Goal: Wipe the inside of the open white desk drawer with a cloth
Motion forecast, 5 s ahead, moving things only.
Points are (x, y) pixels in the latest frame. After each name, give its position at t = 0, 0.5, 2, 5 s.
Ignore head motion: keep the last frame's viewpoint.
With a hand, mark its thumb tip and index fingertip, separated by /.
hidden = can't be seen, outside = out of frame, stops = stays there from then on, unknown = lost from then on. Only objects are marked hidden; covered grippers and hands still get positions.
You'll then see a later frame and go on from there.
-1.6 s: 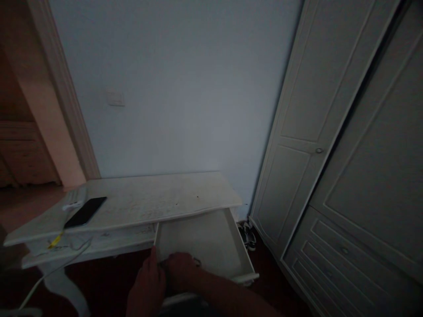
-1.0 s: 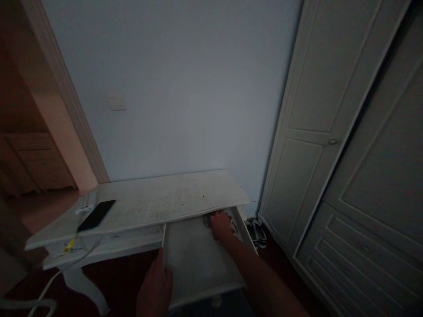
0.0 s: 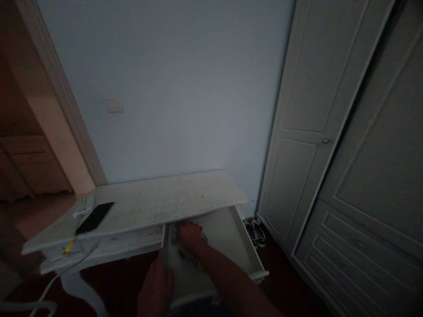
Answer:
grey and beige patterned cloth: (184, 236) (223, 240) hidden (171, 298)
left hand: (165, 269)/(165, 250) (165, 268)/(165, 250) (167, 266)/(165, 250) (167, 274)/(149, 263)
right hand: (181, 238)/(181, 234) (221, 237)/(221, 232) unknown

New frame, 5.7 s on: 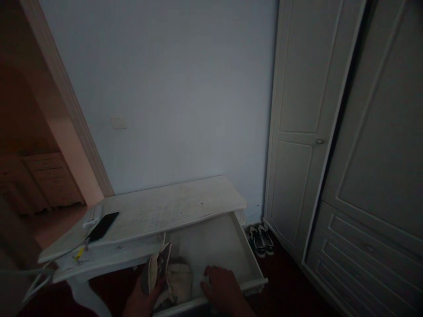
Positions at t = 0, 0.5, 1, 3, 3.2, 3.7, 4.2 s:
grey and beige patterned cloth: (169, 275) (173, 254) (170, 278) (165, 283) (170, 278) (186, 268) (199, 261)
left hand: (157, 273)/(152, 267) (168, 240)/(160, 238) (162, 279)/(160, 268) (153, 293)/(155, 278) (158, 276)/(158, 264) (179, 257)/(187, 240) (189, 283)/(197, 249)
right hand: (204, 285)/(203, 276) (204, 283)/(205, 277) (203, 282)/(205, 277) (204, 282)/(204, 276) (204, 281)/(205, 277) (217, 230)/(208, 234) (197, 292)/(194, 247)

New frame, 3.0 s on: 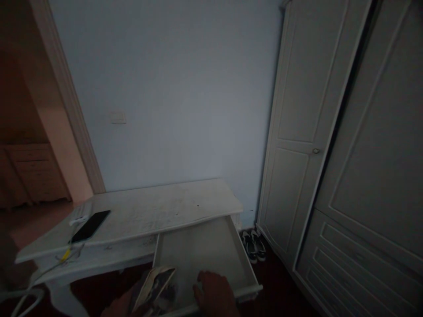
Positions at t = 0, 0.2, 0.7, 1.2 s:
grey and beige patterned cloth: (156, 288) (162, 283) (181, 273) (192, 265)
left hand: (143, 298)/(145, 282) (150, 280)/(150, 267) (174, 261)/(183, 243) (181, 288)/(191, 253)
right hand: (197, 287)/(198, 281) (197, 286)/(198, 282) (214, 234)/(204, 237) (189, 298)/(188, 250)

